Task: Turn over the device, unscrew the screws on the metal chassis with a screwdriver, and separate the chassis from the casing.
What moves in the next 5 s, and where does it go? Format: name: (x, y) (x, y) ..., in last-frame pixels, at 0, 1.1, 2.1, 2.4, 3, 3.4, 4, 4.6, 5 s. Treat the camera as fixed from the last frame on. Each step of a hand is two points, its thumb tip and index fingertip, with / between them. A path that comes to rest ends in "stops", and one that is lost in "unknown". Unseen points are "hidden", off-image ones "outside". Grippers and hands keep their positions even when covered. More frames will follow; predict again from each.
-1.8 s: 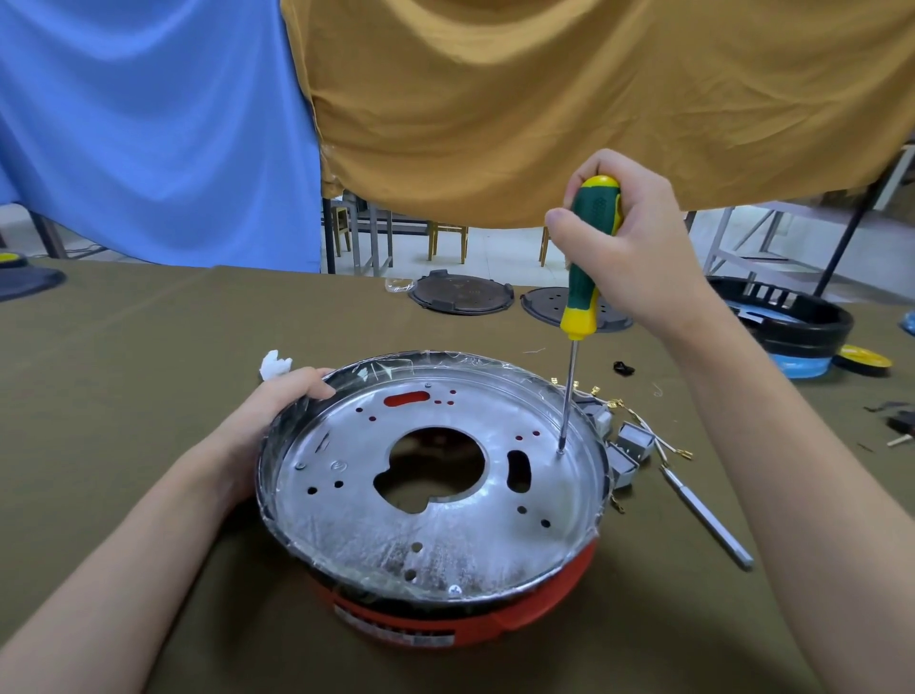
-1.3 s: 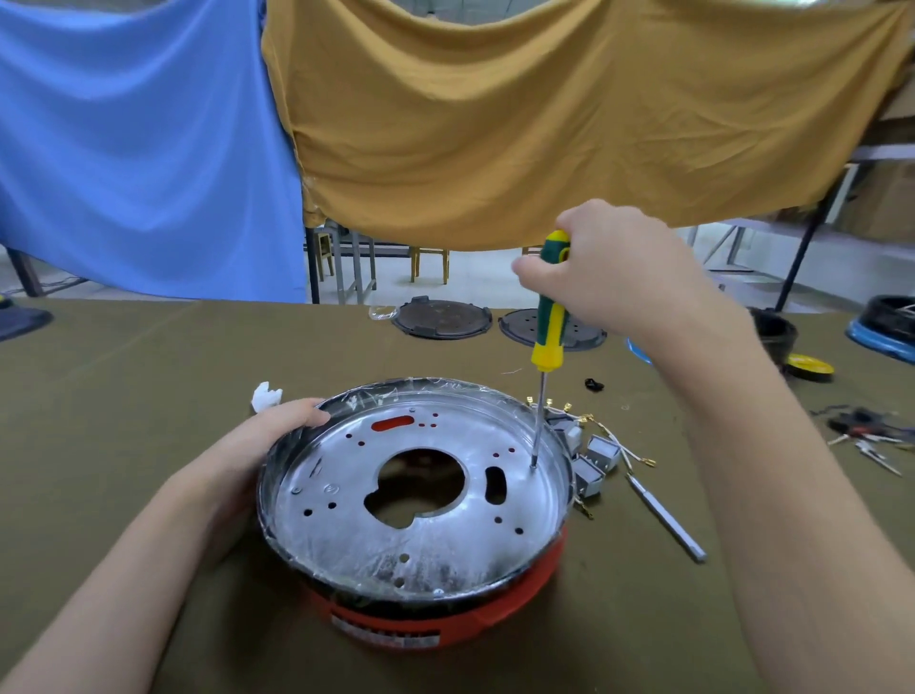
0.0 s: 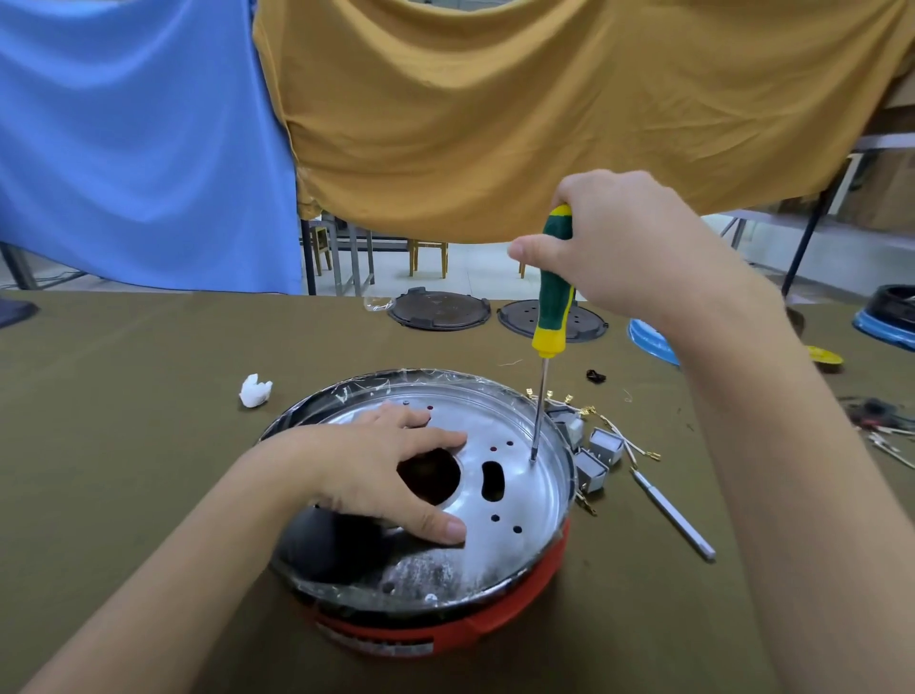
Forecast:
right hand: (504, 236)/(565, 241) (551, 241)/(534, 218) (533, 241)/(528, 209) (513, 244)/(528, 242) (531, 235)/(532, 236) (538, 242)/(522, 229) (535, 240)/(523, 233) (512, 231)/(516, 239) (549, 227)/(533, 219)

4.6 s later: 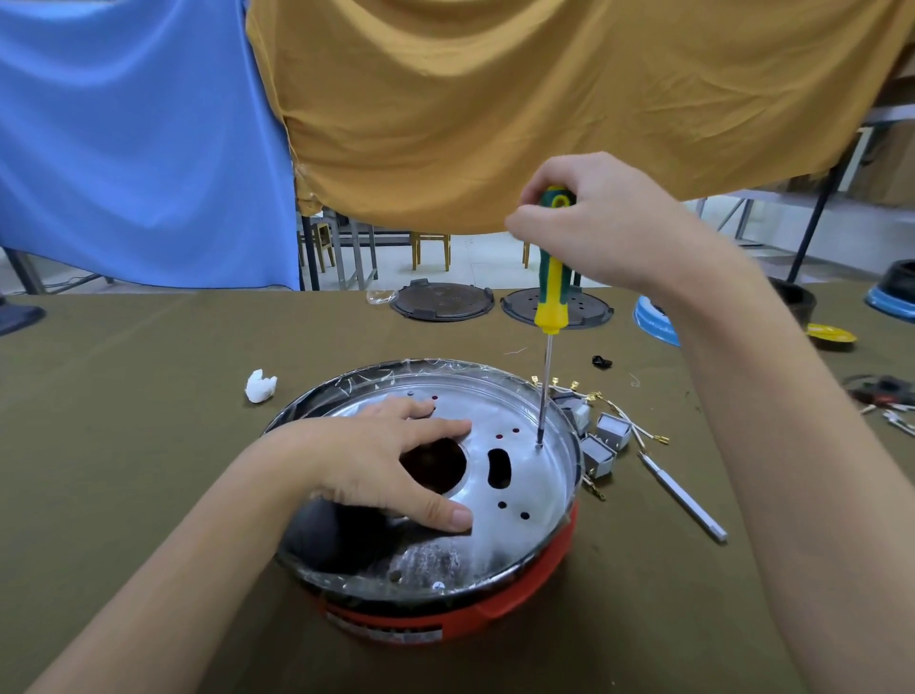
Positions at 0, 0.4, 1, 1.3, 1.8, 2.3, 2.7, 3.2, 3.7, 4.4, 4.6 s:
right hand: (511, 212)/(516, 221) (550, 207)/(533, 201) (556, 216)/(511, 212) (505, 222)/(508, 191) (522, 214)/(527, 180) (518, 218)/(513, 165) (495, 206)/(511, 217) (488, 208)/(516, 217) (499, 188)/(510, 181) (539, 192)/(503, 134) (519, 185)/(495, 188)

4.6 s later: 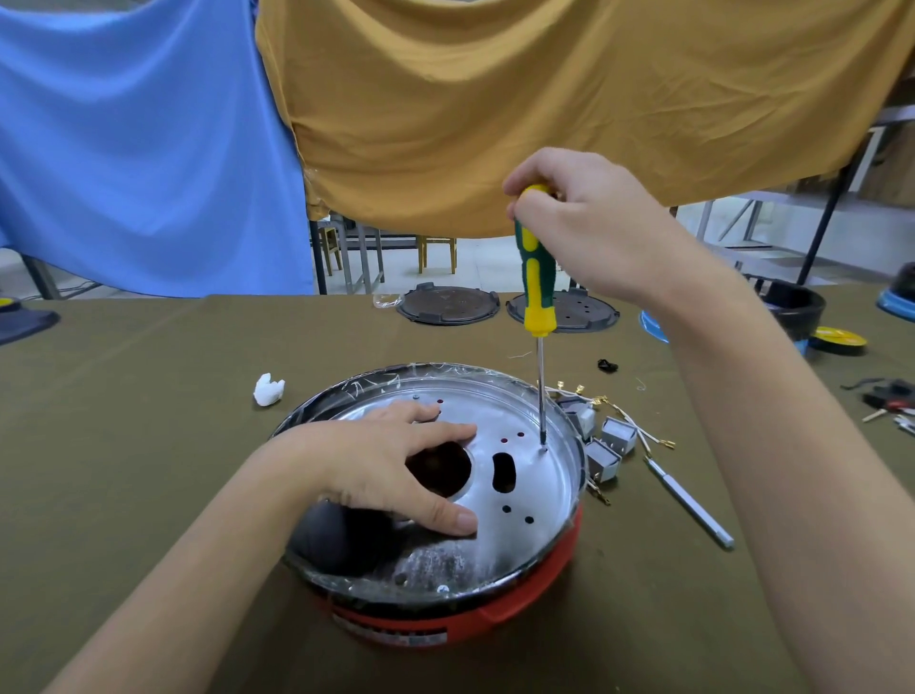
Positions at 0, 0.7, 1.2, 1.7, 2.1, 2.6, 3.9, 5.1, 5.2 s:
green and yellow screwdriver: (540, 316) (548, 317) (554, 316) (556, 316) (542, 313) (537, 299) (560, 432) (699, 521) (693, 507)
left hand: (473, 532)/(481, 425) (530, 453)/(521, 424) (545, 446)/(538, 444) (546, 446)/(537, 450) (548, 441)/(534, 448) (542, 437)/(520, 444) (437, 353)/(450, 372) (290, 470)/(328, 413) (287, 466)/(322, 406)
right hand: (522, 192)/(499, 196) (512, 207)/(503, 172) (516, 214)/(506, 179) (508, 211)/(534, 190) (523, 212)/(507, 158) (514, 191)/(521, 131) (429, 344)/(437, 336) (626, 459)/(629, 465) (631, 432)/(631, 431)

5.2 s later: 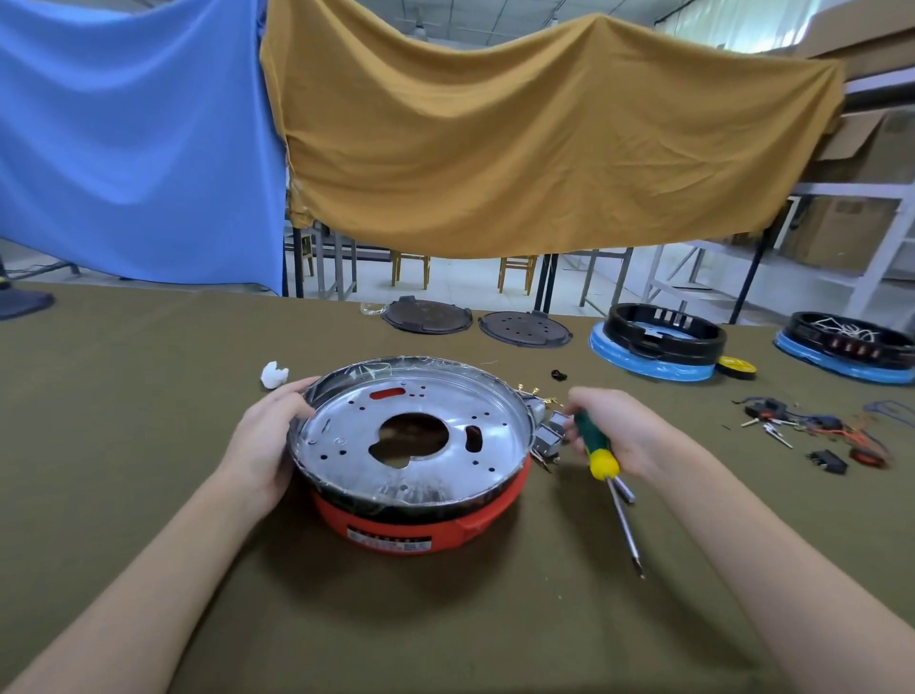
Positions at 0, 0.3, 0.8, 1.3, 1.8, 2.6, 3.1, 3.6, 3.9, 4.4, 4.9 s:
green and yellow screwdriver: (606, 469) (530, 401) (488, 392) (512, 403) (519, 393) (483, 317) (492, 317) (476, 331) stops
round metal chassis with red casing: (413, 448) (377, 418) (363, 419) (385, 448) (384, 445) (384, 467) stops
left hand: (308, 427)/(334, 384) (269, 414)/(272, 363) (264, 395)/(259, 386) (229, 377)/(263, 413) (269, 431)/(281, 421) (281, 409)/(302, 377) (441, 460)/(459, 414) (434, 489)/(467, 428) (428, 475)/(452, 433) (427, 490)/(462, 433) (426, 492)/(461, 434)
right hand: (567, 416)/(567, 415) (547, 362)/(548, 372) (512, 367)/(518, 378) (545, 364)/(517, 384) (561, 356)/(535, 373) (491, 256)/(509, 233) (481, 250)/(491, 231) (457, 267)/(466, 246) (470, 264)/(479, 244) (467, 265)/(479, 244) (467, 264)/(469, 232)

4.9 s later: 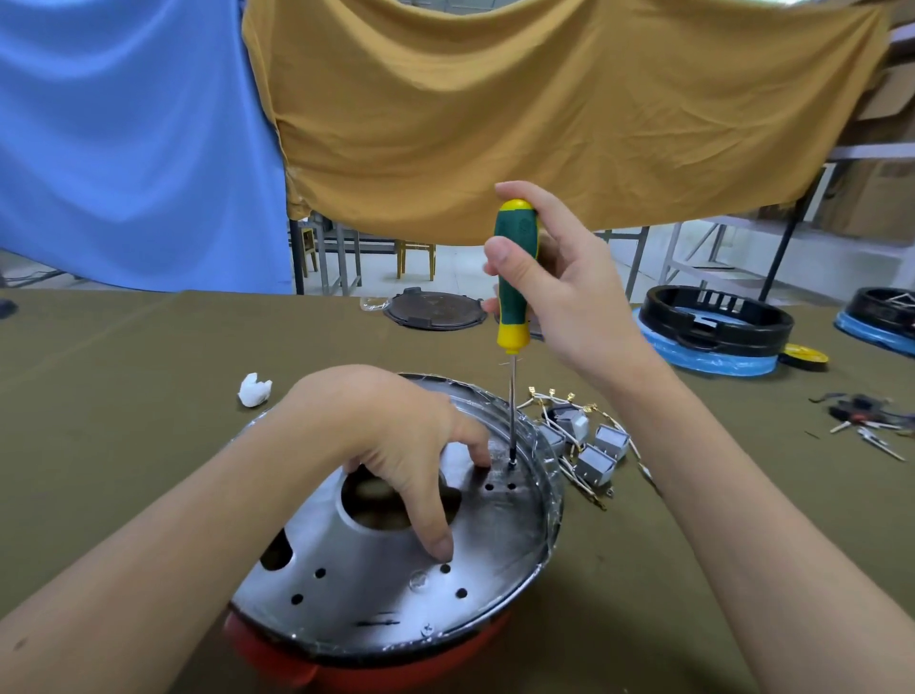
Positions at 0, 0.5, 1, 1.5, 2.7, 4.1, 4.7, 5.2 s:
green and yellow screwdriver: (513, 332) (530, 343) (540, 342) (563, 334) (546, 334) (526, 333) (519, 332) (516, 333)
left hand: (447, 564)/(489, 468) (448, 565)/(488, 468) (444, 563)/(488, 468) (449, 557)/(489, 465) (447, 557)/(487, 465) (446, 563)/(493, 459) (445, 563)/(507, 453) (449, 561)/(512, 454)
right hand: (492, 238)/(493, 195) (508, 207)/(524, 240) (546, 221)/(558, 228) (621, 210)/(598, 201) (559, 236)/(531, 245) (498, 237)/(501, 237) (477, 240)/(485, 230) (480, 249)/(487, 236)

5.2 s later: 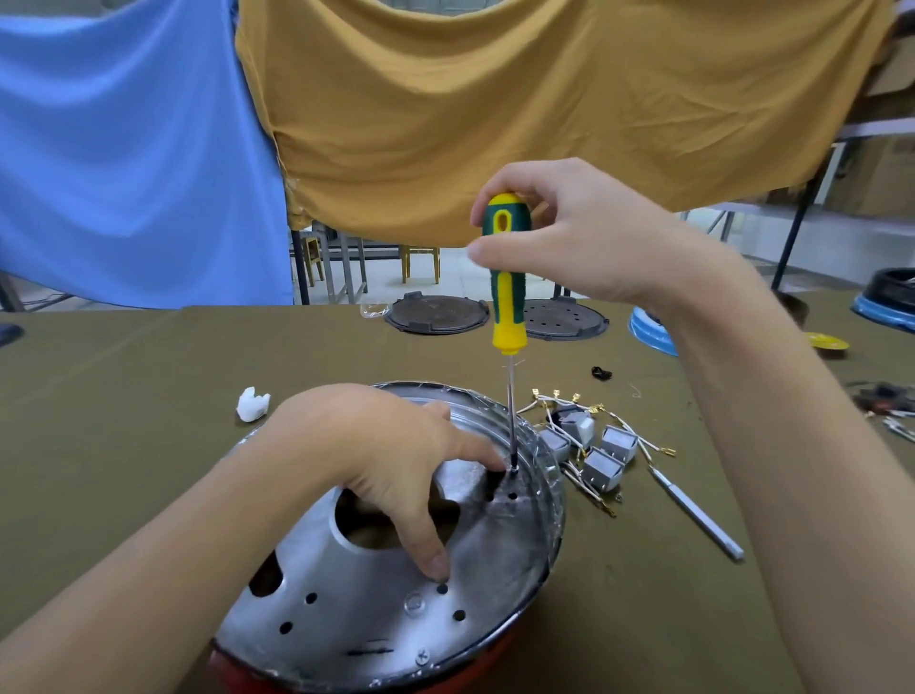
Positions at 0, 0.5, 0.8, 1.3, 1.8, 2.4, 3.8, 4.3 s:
right hand: (466, 249)/(475, 235) (483, 243)/(474, 229) (468, 236)/(477, 199) (467, 229)/(483, 211) (458, 231)/(475, 216) (458, 234)/(473, 217) (457, 212)/(474, 228) (505, 217)/(459, 196)

